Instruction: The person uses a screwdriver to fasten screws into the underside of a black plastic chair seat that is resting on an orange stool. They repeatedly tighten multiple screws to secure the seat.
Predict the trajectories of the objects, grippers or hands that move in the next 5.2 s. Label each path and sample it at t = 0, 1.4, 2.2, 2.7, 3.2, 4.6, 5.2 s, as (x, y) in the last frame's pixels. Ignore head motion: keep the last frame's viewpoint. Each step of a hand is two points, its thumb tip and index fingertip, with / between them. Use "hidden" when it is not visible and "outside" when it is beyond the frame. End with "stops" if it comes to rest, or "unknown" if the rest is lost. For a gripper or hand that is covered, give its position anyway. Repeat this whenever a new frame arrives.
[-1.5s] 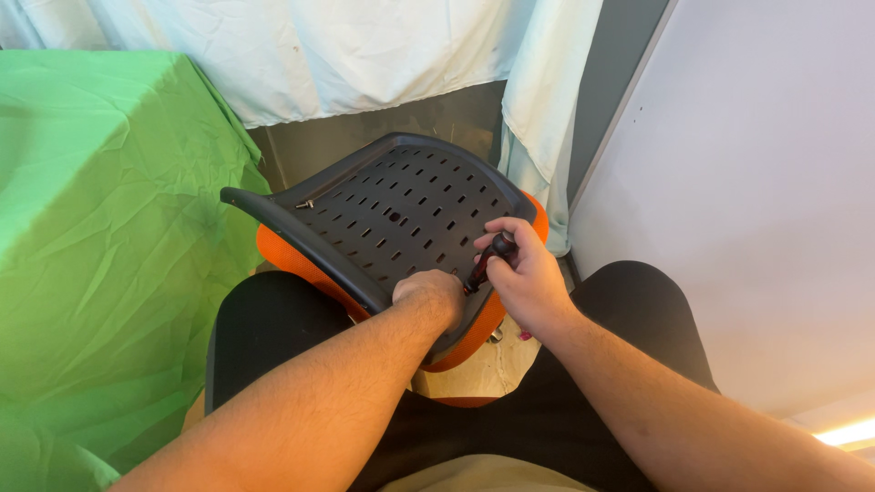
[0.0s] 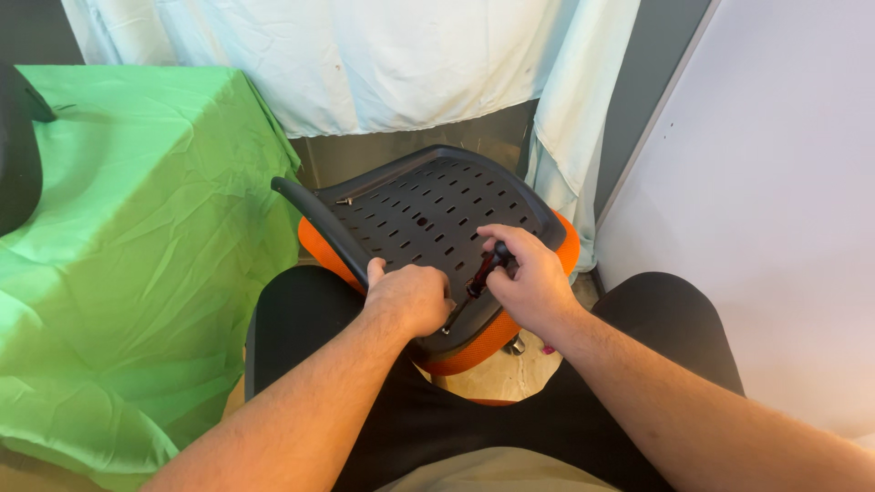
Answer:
left hand: (446, 306)/(441, 311) (481, 284)/(475, 264) (485, 286)/(480, 261) (489, 292)/(484, 273) (489, 293)/(481, 267) (483, 283)/(480, 263) (485, 286)/(478, 264)
right hand: (498, 272)/(483, 232) (492, 243)/(475, 226) (496, 242)/(483, 225) (504, 240)/(494, 222) (498, 245)/(488, 225) (489, 243)/(481, 229) (493, 240)/(480, 226)

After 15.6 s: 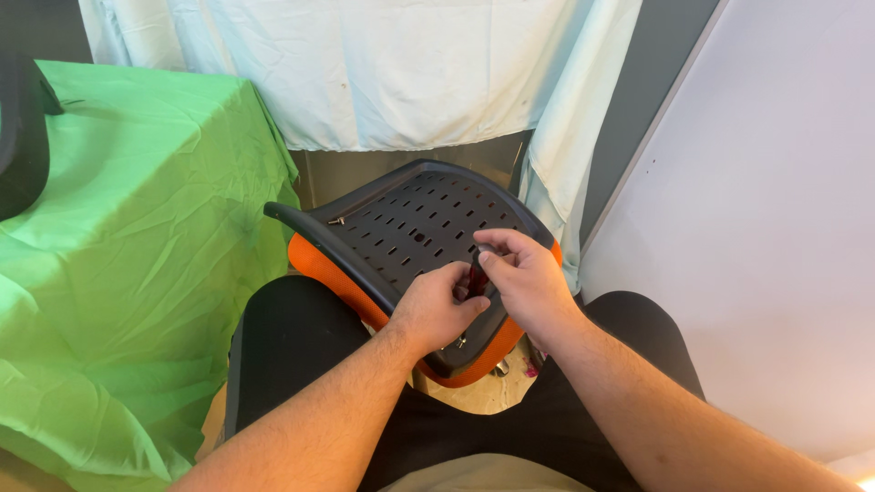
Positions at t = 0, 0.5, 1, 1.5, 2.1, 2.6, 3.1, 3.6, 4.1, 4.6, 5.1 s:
right hand: (488, 253)/(476, 238) (487, 255)/(474, 241) (487, 254)/(477, 241) (490, 253)/(480, 236) (489, 252)/(477, 233) (490, 252)/(478, 235) (488, 254)/(477, 235) (488, 260)/(477, 242) (490, 255)/(479, 236) (493, 256)/(479, 237) (493, 295)/(473, 267)

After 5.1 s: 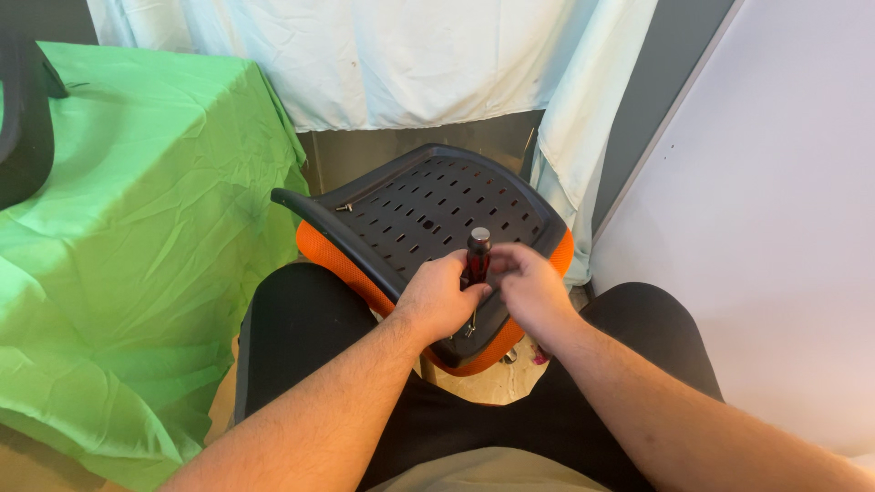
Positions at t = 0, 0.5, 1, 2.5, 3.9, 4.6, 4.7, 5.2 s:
red and black screwdriver: (476, 269) (480, 266) (481, 264) (464, 258) (450, 246) stops
left hand: (488, 291)/(480, 269) (492, 285)/(482, 273) (497, 283)/(476, 274) (484, 270)/(469, 264) (476, 256)/(457, 242) (465, 256)/(454, 245) (467, 254)/(455, 240) (471, 250)/(450, 242)
right hand: (502, 283)/(482, 255) (471, 321)/(485, 319) (481, 329)/(477, 315) (480, 329)/(489, 320) (486, 330)/(483, 327) stops

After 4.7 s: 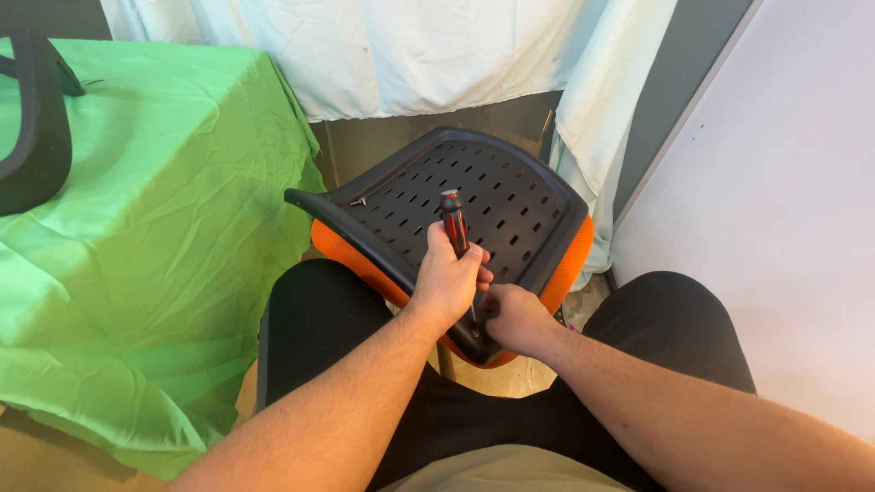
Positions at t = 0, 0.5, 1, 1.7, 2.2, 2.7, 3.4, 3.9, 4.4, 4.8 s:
red and black screwdriver: (458, 238) (458, 238) (455, 235) (460, 236) (455, 237) (451, 237) (423, 227) (355, 198) (344, 218) (392, 228)
small metal screw: hidden hidden hidden hidden hidden hidden (481, 299) (429, 254) (423, 254) (479, 242)
left hand: (477, 246)/(464, 232) (480, 241)/(458, 233) (468, 238)/(464, 233) (470, 242)/(466, 232) (465, 236)/(467, 231) (465, 238)/(458, 228) (439, 216)/(432, 217) (366, 184)/(357, 182) (356, 205)/(348, 214) (420, 233)/(406, 238)
right hand: (491, 321)/(489, 311) (497, 325)/(489, 316) (499, 324)/(492, 321) (499, 320)/(496, 315) (499, 314)/(501, 313) (500, 306)/(497, 305) (487, 293)/(486, 294) (440, 253)/(432, 249) (434, 250)/(428, 244) (492, 238)/(486, 236)

